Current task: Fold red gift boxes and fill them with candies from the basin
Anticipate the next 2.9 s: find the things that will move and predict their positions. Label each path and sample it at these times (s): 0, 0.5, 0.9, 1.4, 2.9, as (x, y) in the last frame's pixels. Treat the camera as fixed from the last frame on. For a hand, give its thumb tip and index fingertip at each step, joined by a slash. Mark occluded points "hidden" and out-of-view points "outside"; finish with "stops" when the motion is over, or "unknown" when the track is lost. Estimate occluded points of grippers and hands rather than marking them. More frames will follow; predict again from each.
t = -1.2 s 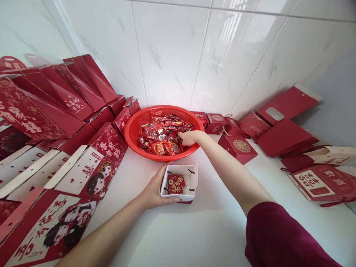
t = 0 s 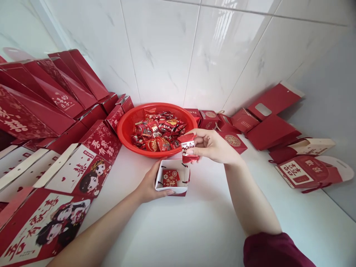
small red gift box with white lining: (172, 178) (175, 181) (177, 183) (178, 183) (131, 201)
right hand: (186, 152)/(179, 141) (187, 150)/(182, 152) (206, 169)/(193, 158) (190, 185)/(187, 166) (178, 222)/(168, 204)

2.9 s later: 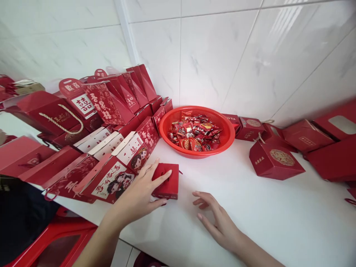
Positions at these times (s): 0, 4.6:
right hand: (202, 214)/(195, 195) (203, 199)/(200, 185)

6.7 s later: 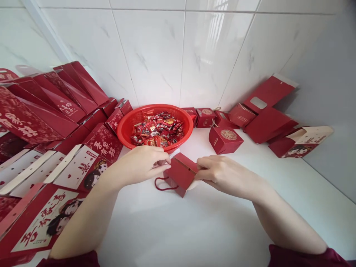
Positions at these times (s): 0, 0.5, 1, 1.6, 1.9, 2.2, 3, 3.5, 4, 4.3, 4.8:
red double-happiness gift box with rope handle: (182, 174) (184, 181) (183, 184) (179, 182) (179, 180) (182, 185) (189, 181) (173, 187) (176, 182) (177, 177) (176, 175)
left hand: (169, 164)/(167, 167) (171, 163)/(162, 169) (169, 176)/(162, 183) (167, 174)/(159, 189) (169, 173)/(162, 187) (162, 181)/(158, 189) (181, 168)/(188, 161) (163, 164)/(168, 164) (165, 216)/(161, 155) (172, 202)/(164, 155) (175, 198)/(162, 153)
right hand: (199, 174)/(198, 183) (208, 186)/(203, 200) (215, 199)/(209, 201) (202, 177)/(195, 182) (199, 173)/(205, 183) (202, 174)/(198, 181) (189, 164)/(193, 168) (175, 202)/(169, 170) (177, 204)/(178, 158) (179, 200)/(185, 152) (177, 196)/(186, 153)

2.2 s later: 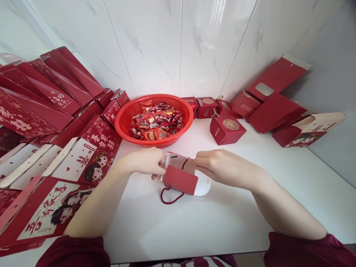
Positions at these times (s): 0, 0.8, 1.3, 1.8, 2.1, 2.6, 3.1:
red double-happiness gift box with rope handle: (181, 176) (188, 172) (172, 178) (175, 173) (176, 168) stops
left hand: (160, 173)/(156, 180) (180, 159)/(186, 152) (161, 155)/(166, 155) (164, 206)/(159, 146) (170, 193)/(162, 147) (174, 189)/(160, 145) (173, 186)/(167, 155)
right hand: (200, 164)/(197, 172) (188, 155)/(192, 159) (173, 193)/(167, 162) (175, 194)/(176, 149) (178, 190)/(184, 144) (176, 186)/(184, 144) (175, 186)/(181, 145)

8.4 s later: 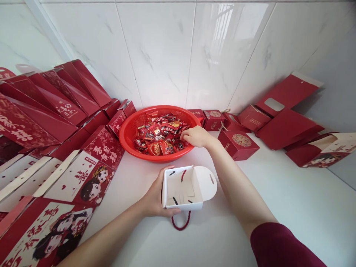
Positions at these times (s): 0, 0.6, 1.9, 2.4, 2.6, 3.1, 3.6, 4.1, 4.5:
right hand: (185, 135)/(182, 141) (184, 136)/(181, 141) (183, 136)/(181, 140) (182, 132)/(178, 133) (178, 133)/(175, 133) (174, 138)/(174, 130) (183, 124)/(180, 120) (206, 148)/(202, 139) (205, 150)/(201, 141)

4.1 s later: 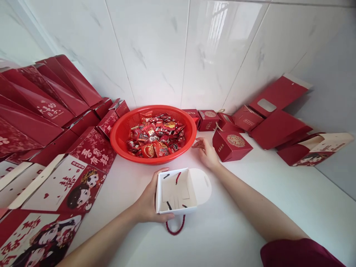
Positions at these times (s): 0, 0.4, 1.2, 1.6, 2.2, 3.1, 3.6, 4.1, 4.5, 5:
red candy packet with white lettering: hidden hidden hidden hidden hidden hidden (171, 131) (188, 142) (190, 149) (186, 164)
right hand: (201, 150)/(197, 140) (200, 151)/(196, 142) (208, 127)/(207, 120) (170, 128)/(167, 122) (178, 135)/(173, 126) (182, 120)/(179, 113) (178, 137)/(173, 134) (185, 134)/(177, 138) (185, 142)/(180, 146) (177, 160)/(176, 162)

